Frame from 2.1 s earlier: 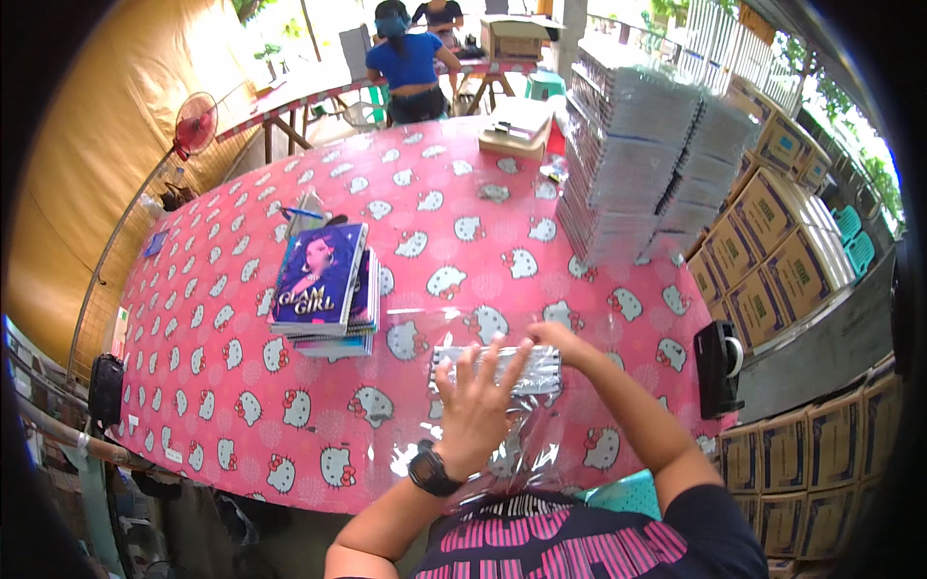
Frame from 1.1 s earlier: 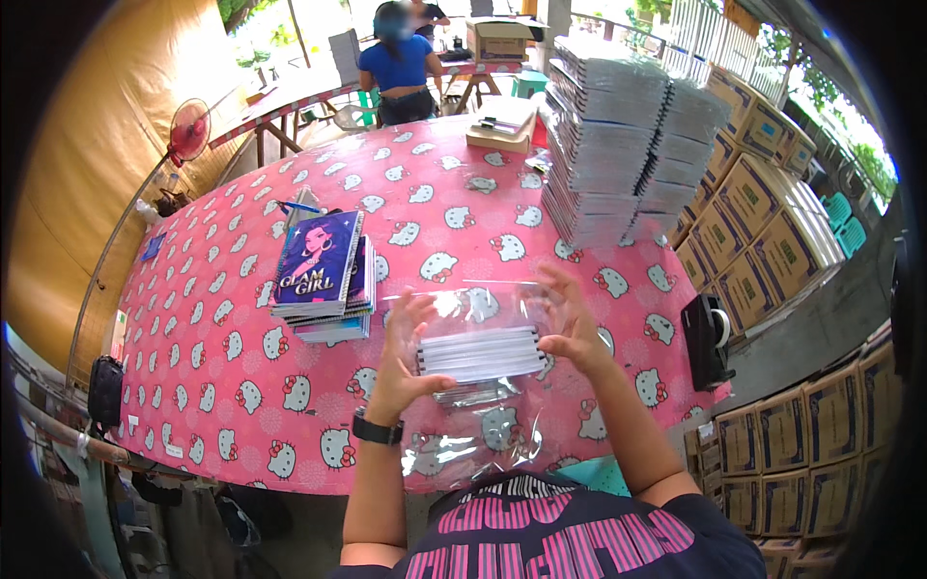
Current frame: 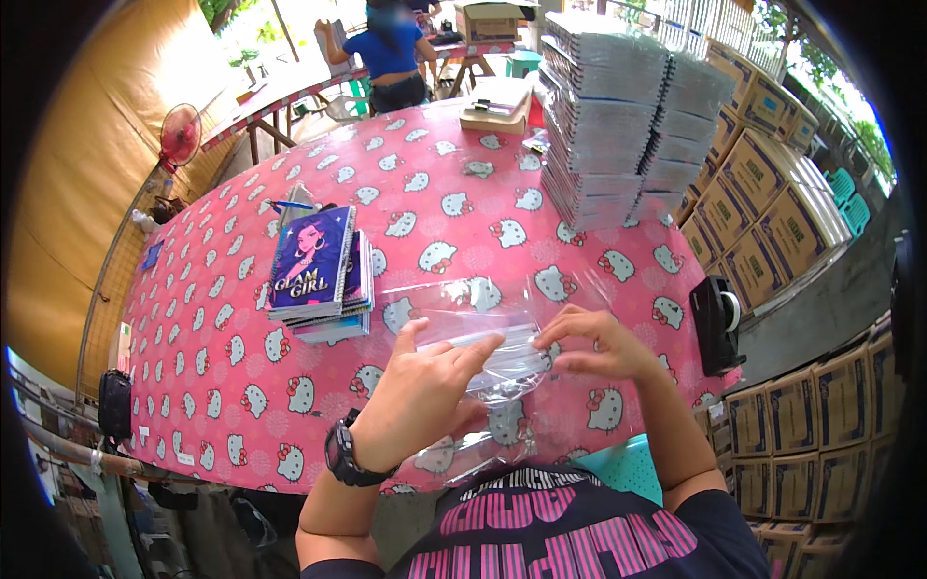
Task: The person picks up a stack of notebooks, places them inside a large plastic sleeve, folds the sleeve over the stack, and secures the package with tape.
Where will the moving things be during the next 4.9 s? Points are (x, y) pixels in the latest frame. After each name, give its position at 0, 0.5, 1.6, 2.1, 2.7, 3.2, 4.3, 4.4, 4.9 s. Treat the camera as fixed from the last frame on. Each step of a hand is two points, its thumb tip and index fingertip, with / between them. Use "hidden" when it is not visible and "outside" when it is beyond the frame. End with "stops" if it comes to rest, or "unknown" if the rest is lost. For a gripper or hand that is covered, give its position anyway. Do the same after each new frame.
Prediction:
strip of clear tape: hidden hidden hidden hidden hidden hidden (733, 374) (733, 381) (501, 316)
left hand: (485, 393)/(498, 365) (423, 306)/(425, 252) (455, 414)/(444, 364) (423, 378)/(404, 340) (433, 416)/(413, 359) (478, 436)/(472, 366) unknown
right hand: (554, 368)/(543, 345) (536, 388)/(529, 338) (537, 402)/(483, 379) (528, 362)/(523, 310) (533, 390)/(521, 352) (537, 414)/(482, 381) (731, 371)/(728, 377) (728, 373)/(724, 379) (510, 324)/(526, 330)

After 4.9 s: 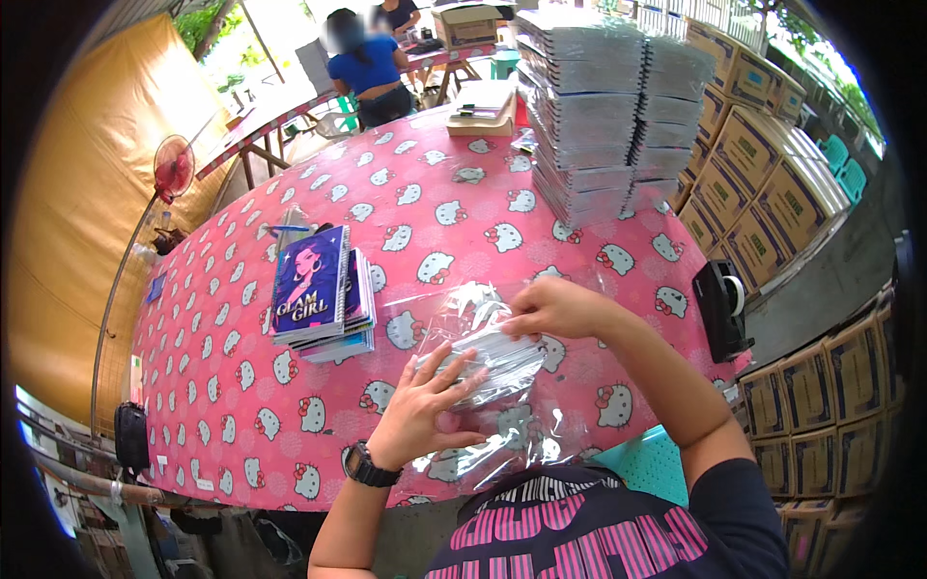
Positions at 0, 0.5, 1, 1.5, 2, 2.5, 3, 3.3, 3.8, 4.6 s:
left hand: (480, 441)/(487, 374) (463, 411)/(439, 351) (465, 353)/(475, 329) (457, 348)/(455, 326) (473, 369)/(465, 330) (485, 404)/(472, 361) (470, 391)/(479, 373) (467, 380)/(472, 357) (463, 332)/(460, 325) (474, 389)/(469, 356)
right hand: (509, 332)/(527, 336) (546, 323)/(559, 301) (449, 297)/(438, 293) (512, 330)/(504, 317) (498, 340)/(491, 325) (502, 387)/(491, 364) (508, 369)/(501, 360) (509, 371)/(504, 358) (476, 336)/(484, 320) (501, 412)/(498, 390)

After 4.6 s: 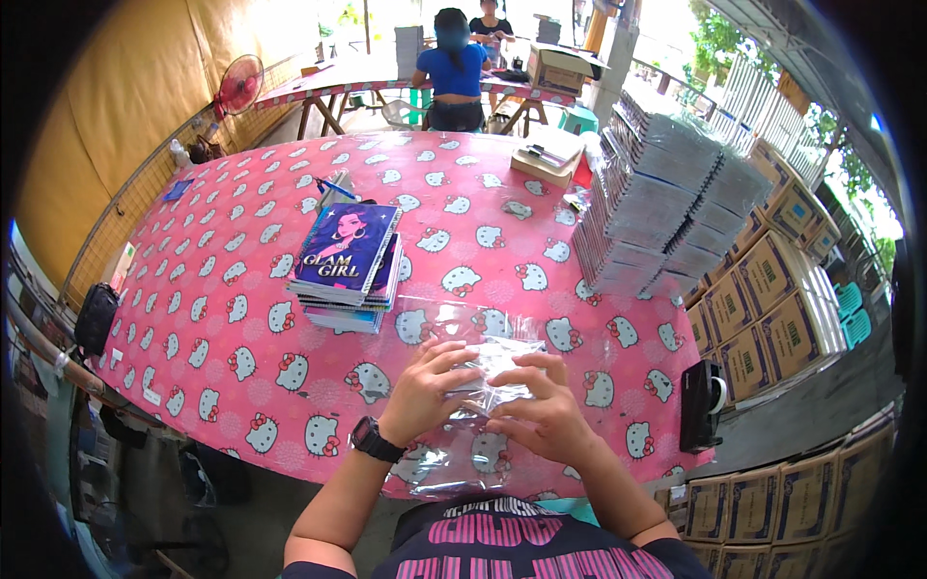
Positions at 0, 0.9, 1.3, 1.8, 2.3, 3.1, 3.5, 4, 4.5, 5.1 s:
stack of spiral notebooks in a clear plastic sleeve: (491, 373) (493, 375) (492, 378) (481, 374) (479, 350) (473, 379) (476, 378) (476, 378) (478, 377) (510, 362)
strip of clear tape: hidden hidden hidden hidden hidden hidden (714, 426) (632, 439) (480, 408) hidden
left hand: (471, 401)/(480, 368) (490, 397)/(491, 365) (470, 388)/(487, 375) (477, 372)/(473, 352) (477, 372)/(475, 366) (465, 425)/(423, 392) (467, 423)/(425, 391) (467, 422)/(428, 389) (469, 417)/(427, 389) (496, 393)/(473, 359)
right hand: (496, 427)/(502, 406) (513, 396)/(510, 384) (517, 390)/(510, 379) (502, 365)/(507, 336) (497, 372)/(501, 369) (678, 408)/(692, 400) (717, 424)/(712, 433) (630, 440)/(631, 445) (487, 413)/(503, 380) (531, 387)/(568, 330)

